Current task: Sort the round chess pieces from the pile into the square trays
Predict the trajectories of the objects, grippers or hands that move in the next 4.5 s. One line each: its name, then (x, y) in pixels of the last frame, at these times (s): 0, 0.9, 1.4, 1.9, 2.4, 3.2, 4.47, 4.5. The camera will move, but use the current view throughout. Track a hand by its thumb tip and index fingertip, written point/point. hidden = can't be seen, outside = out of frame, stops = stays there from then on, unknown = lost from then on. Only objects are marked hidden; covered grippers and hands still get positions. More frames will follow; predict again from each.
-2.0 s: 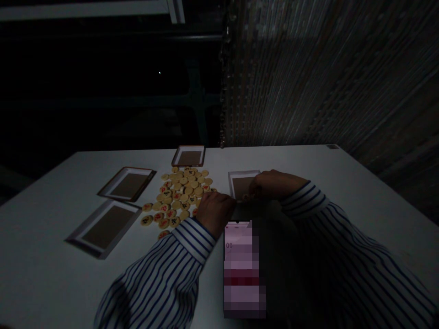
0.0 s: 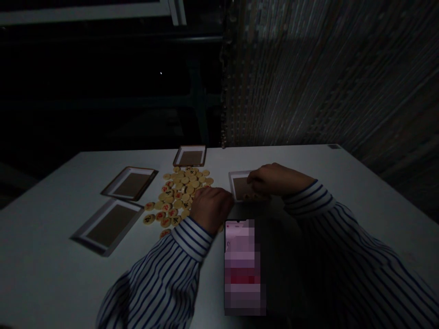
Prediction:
left hand: (231, 200)/(231, 197) (183, 186)/(184, 184) (181, 195)/(178, 190) (186, 204)/(185, 198) (188, 208)/(186, 202) (191, 207)/(186, 201) (189, 198)/(185, 192) (189, 198)/(185, 192)
right hand: (254, 184)/(249, 183) (249, 171)/(245, 167) (235, 173)/(232, 168) (207, 179)/(206, 176) (195, 189)/(193, 186) (195, 193)/(194, 193) (198, 189)/(195, 186) (198, 189)/(194, 186)

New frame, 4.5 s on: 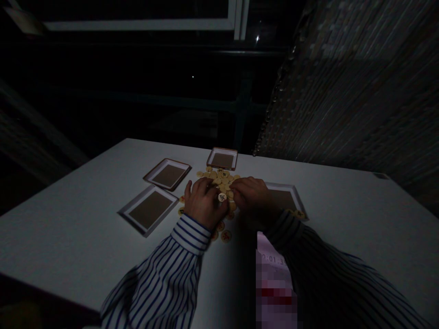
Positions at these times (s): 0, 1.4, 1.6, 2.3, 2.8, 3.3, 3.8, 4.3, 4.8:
round wooden chess piece: (222, 196) (240, 196) (243, 195) (260, 192) (261, 198) (264, 198) (267, 194) stops
left hand: (225, 200)/(220, 193) (243, 200)/(240, 193) (247, 200)/(243, 192) (262, 198)/(260, 189) (262, 202)/(260, 193) (264, 204)/(260, 194) (266, 198)/(262, 193) (263, 195)/(259, 191) (262, 195)/(258, 191)
right hand: (235, 193)/(230, 189) (265, 187)/(258, 187) (268, 187)/(261, 187) (279, 186)/(273, 186) (273, 194)/(267, 195) (270, 196)/(266, 196) (274, 192)/(266, 192) (270, 197)/(261, 191) (267, 199)/(260, 191)

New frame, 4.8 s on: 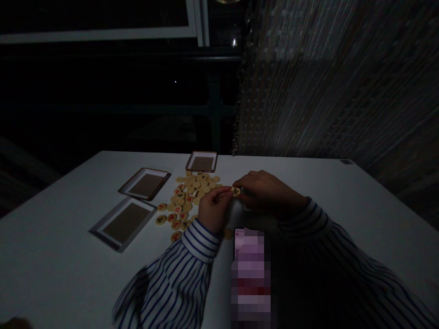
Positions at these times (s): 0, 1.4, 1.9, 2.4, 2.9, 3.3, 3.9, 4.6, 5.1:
round wooden chess piece: (237, 191) (250, 194) (248, 199) (248, 202) (247, 203) hidden hidden hidden hidden
left hand: (234, 194)/(232, 190) (240, 212)/(242, 201) (239, 212)/(243, 204) stops
right hand: (239, 196)/(233, 189) (252, 196)/(252, 196) (250, 202)/(251, 202) (250, 203)/(252, 203) (252, 202)/(249, 205) (250, 204)/(249, 206) stops

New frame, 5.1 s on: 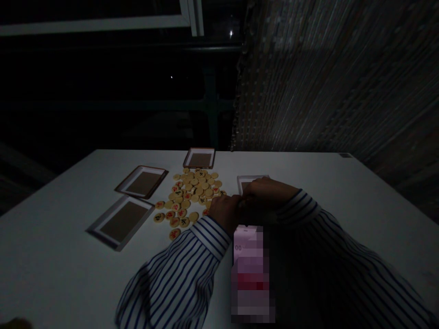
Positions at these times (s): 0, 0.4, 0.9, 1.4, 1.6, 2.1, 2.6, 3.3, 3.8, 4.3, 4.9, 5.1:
left hand: (241, 207)/(241, 201) (240, 207)/(241, 201) (241, 207)/(241, 201) (240, 206)/(239, 198) (233, 199)/(232, 191) (203, 191)/(200, 188) (202, 206)/(200, 199) (202, 206)/(201, 197) (203, 206)/(202, 196) (202, 205)/(202, 196) (205, 198)/(203, 189) (207, 197)/(204, 188)
right hand: (247, 202)/(246, 202) (247, 203)/(246, 202) (248, 202)/(247, 202) (252, 191)/(252, 194) (248, 186)/(249, 188) (240, 178)/(236, 176) (232, 189)/(227, 186) stops

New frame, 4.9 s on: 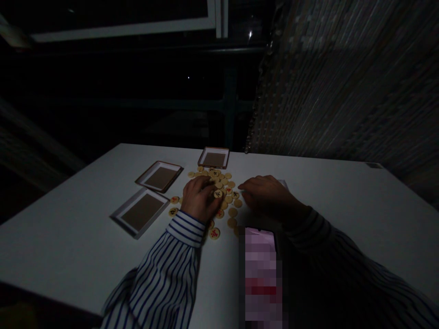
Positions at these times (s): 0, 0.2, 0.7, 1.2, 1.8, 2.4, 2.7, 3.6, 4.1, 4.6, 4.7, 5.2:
round wooden chess piece: (217, 194) (220, 193) (226, 193) (236, 191) (251, 182) (256, 192) (256, 193) (257, 188) stops
left hand: (219, 198)/(216, 189) (221, 197)/(218, 188) (227, 197)/(224, 189) (237, 196)/(236, 187) (253, 187)/(251, 178) (255, 196)/(255, 190) (256, 196)/(255, 189) (256, 195)/(252, 186) (256, 190)/(254, 186) stops
right hand: (245, 194)/(240, 191) (246, 193)/(241, 189) (251, 189)/(245, 184) (259, 184)/(252, 181) (265, 178)/(261, 180) (266, 185)/(262, 185) (263, 188)/(259, 188) (263, 186)/(257, 184) (263, 186)/(257, 185) stops

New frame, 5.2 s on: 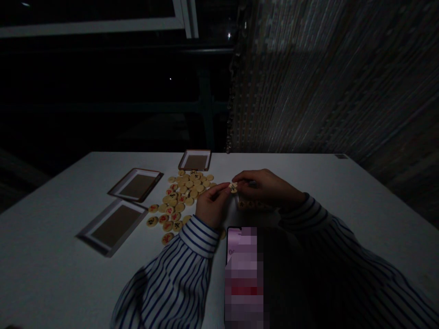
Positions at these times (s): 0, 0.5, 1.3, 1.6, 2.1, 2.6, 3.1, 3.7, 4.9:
round wooden chess piece: (234, 188) (233, 187) (242, 183) (242, 185) (243, 188) (242, 192) (241, 194) (241, 195) (241, 198)
left hand: (232, 189)/(231, 185) (230, 188)/(230, 184) (237, 205)/(235, 193) (237, 209)/(237, 196) stops
right hand: (239, 188)/(232, 184) (235, 193)/(229, 185) (244, 187)/(240, 182) (244, 188)/(242, 185) (245, 190)/(244, 188) (242, 195)/(246, 195) (242, 196)/(245, 196) stops

